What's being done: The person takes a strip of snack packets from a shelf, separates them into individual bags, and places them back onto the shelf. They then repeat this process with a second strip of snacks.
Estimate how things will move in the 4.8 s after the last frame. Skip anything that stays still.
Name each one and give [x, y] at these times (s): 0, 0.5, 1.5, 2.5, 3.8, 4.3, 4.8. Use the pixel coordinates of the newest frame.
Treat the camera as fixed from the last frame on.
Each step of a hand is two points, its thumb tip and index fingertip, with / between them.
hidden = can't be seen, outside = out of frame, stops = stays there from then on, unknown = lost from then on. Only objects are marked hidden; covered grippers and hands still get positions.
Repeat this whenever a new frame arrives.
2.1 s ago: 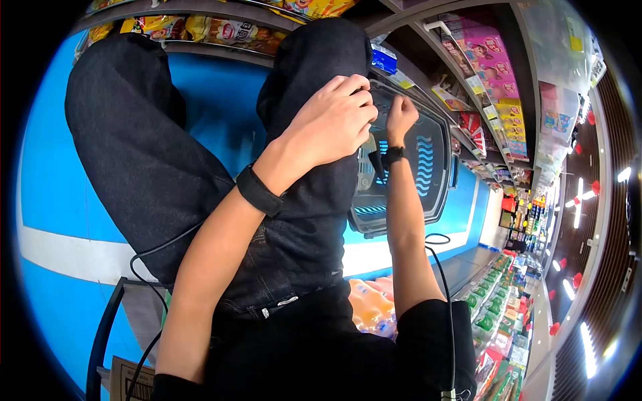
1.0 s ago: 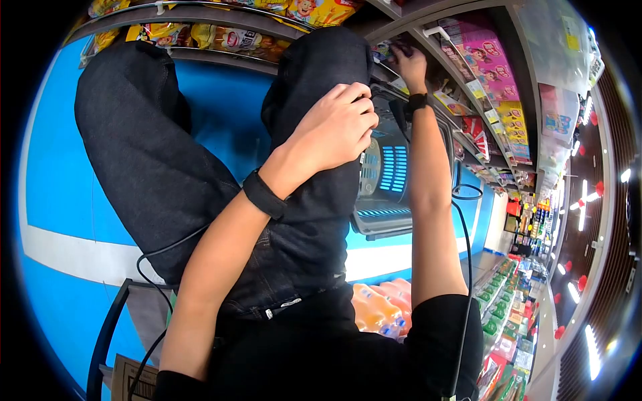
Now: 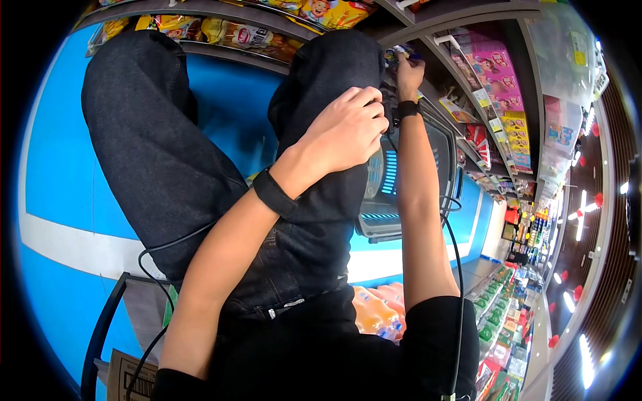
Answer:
strip of blue-and-white QQ gummy packets: [399, 56] [398, 56] [453, 137] [482, 178] [477, 88] [425, 103] [420, 113]
left hand: [380, 134]/[380, 128] [380, 135]/[380, 128] [388, 122]/[386, 106] [420, 122]/[419, 91] [381, 106]/[408, 78] [385, 92]/[380, 63] [394, 109]/[396, 63]
right hand: [398, 51]/[406, 59] [391, 47]/[400, 47] [484, 151]/[487, 134] [556, 220]/[568, 186] [493, 130]/[493, 102] [481, 122]/[475, 103] [495, 101]/[481, 82]

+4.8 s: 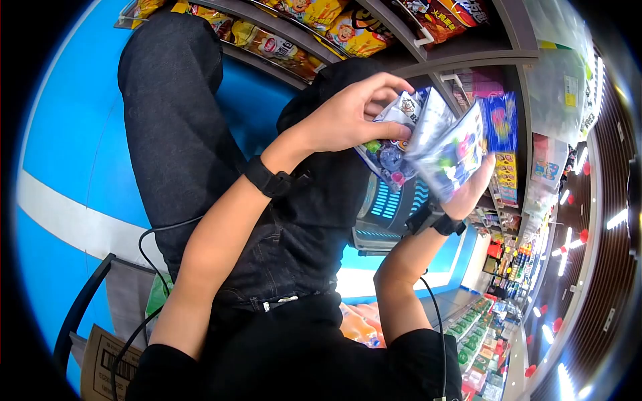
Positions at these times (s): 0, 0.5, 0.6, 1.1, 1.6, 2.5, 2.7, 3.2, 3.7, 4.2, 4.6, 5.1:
strip of blue-and-white QQ gummy packets: [429, 138] [360, 150] [362, 154] [427, 154] [460, 145] [428, 118] [431, 125] [428, 139] [415, 141] [421, 112] [405, 97] [400, 93]
left hand: [404, 134]/[411, 97] [372, 93]/[369, 87] [375, 96]/[370, 87] [401, 173]/[412, 113] [427, 135]/[436, 92] [423, 135]/[403, 89] [426, 148]/[409, 99] [422, 159]/[411, 96] [420, 153]/[407, 96] [401, 138]/[391, 123] [390, 138]/[388, 129] [385, 138]/[389, 128]
right hand: [486, 136]/[477, 119] [392, 169]/[423, 125] [390, 165]/[396, 129] [466, 129]/[461, 117] [437, 150]/[436, 128] [401, 160]/[410, 121] [410, 169]/[406, 129] [406, 162]/[406, 143] [380, 174]/[406, 139] [419, 115]/[424, 107] [405, 79]/[408, 78] [403, 74]/[409, 77]

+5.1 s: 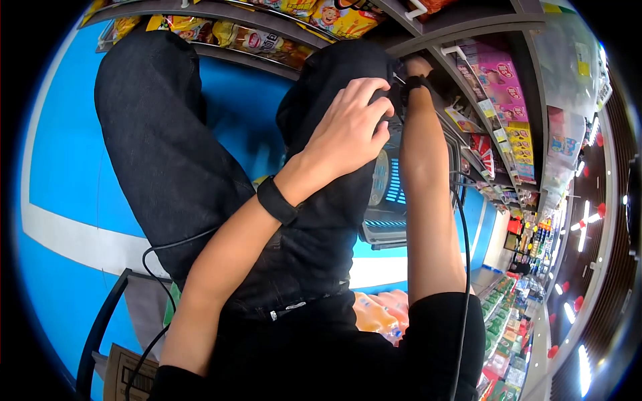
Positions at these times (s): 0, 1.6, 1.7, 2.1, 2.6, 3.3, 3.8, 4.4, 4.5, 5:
right hand: [402, 52]/[409, 54] [409, 61]/[407, 60] [409, 62]/[409, 62] [431, 81]/[430, 86] [368, 138]/[365, 140] [356, 170]/[357, 154] [365, 158]/[369, 151] [359, 166]/[360, 165] [365, 169]/[365, 170] [514, 204]/[512, 162]

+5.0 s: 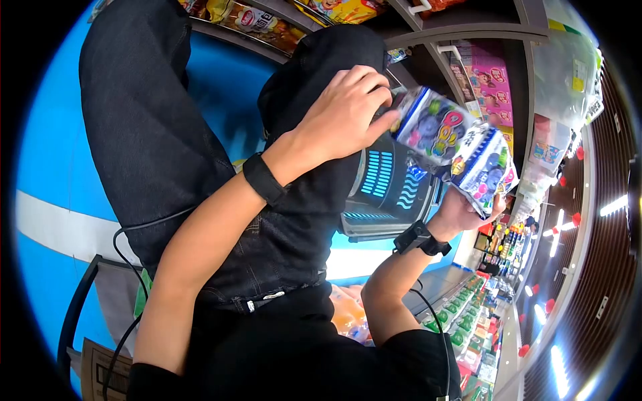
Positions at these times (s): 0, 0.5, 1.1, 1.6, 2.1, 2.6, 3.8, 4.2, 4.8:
strip of blue-and-white QQ gummy packets: [453, 143] [473, 123] [412, 64] [415, 120] [423, 126] [390, 108] [417, 92] [407, 75] [404, 84]
left hand: [393, 118]/[384, 103] [409, 177]/[420, 98] [389, 97]/[386, 65] [383, 145]/[386, 125] [408, 119]/[407, 75] [380, 56]/[377, 34] [367, 46]/[387, 46] [384, 57]/[403, 71] [369, 59]/[394, 76]
right hand: [500, 201]/[499, 161] [514, 200]/[510, 208] [430, 121]/[437, 113] [429, 131]/[469, 112] [449, 141]/[438, 124] [390, 165]/[395, 126] [431, 132]/[422, 125] [430, 136]/[417, 112] [380, 134]/[411, 116]

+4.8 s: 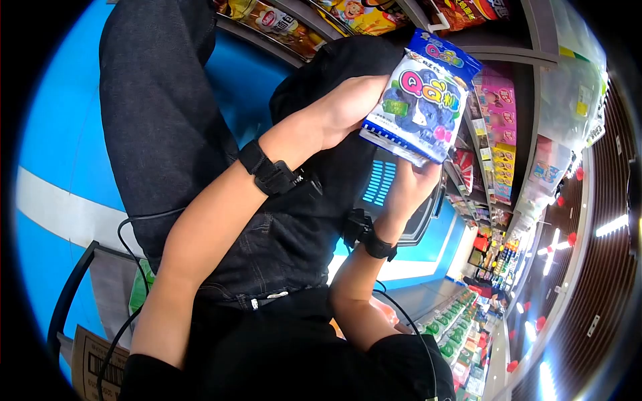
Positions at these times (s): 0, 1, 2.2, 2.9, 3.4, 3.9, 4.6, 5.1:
strip of blue-and-white QQ gummy packets: [421, 100] [418, 116] [418, 101] [421, 101] [429, 133] [422, 120] [427, 135] [432, 132]
left hand: [392, 74]/[413, 92] [418, 73]/[420, 61] [400, 76]/[399, 61] [420, 129]/[395, 48] [419, 170]/[426, 82] [415, 146]/[407, 90] [406, 167]/[431, 105] [404, 149]/[425, 102]
right hand: [394, 145]/[423, 131] [474, 175]/[465, 169] [430, 121]/[429, 110] [435, 133]/[430, 107] [475, 146]/[459, 116] [432, 146]/[476, 125] [443, 156]/[457, 123] [470, 137]/[480, 139]

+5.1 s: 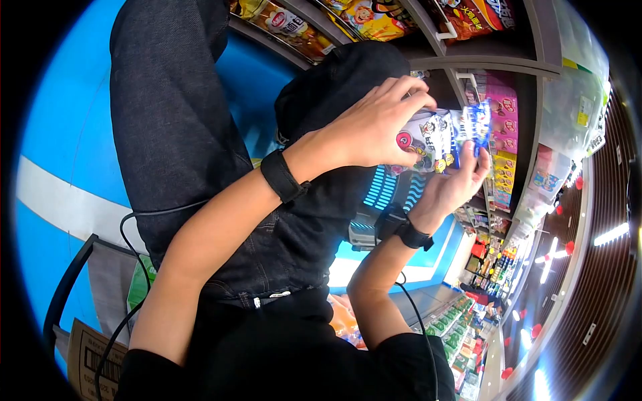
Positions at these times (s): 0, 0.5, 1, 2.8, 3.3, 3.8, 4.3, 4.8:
strip of blue-and-white QQ gummy packets: [438, 138] [465, 151] [445, 111] [445, 157] [432, 153] [437, 161] [438, 153] [435, 146]
left hand: [412, 155]/[433, 109] [409, 118]/[436, 107] [421, 97]/[440, 88] [414, 70]/[423, 75] [426, 101]/[431, 96] [425, 115]/[417, 110] [443, 182]/[430, 105] [428, 175]/[422, 106]
right hand: [474, 145]/[484, 147] [530, 195]/[531, 178] [469, 142]/[482, 139] [469, 174]/[489, 160] [435, 160]/[434, 142] [455, 166]/[449, 142] [449, 155]/[444, 130] [423, 166]/[426, 143]

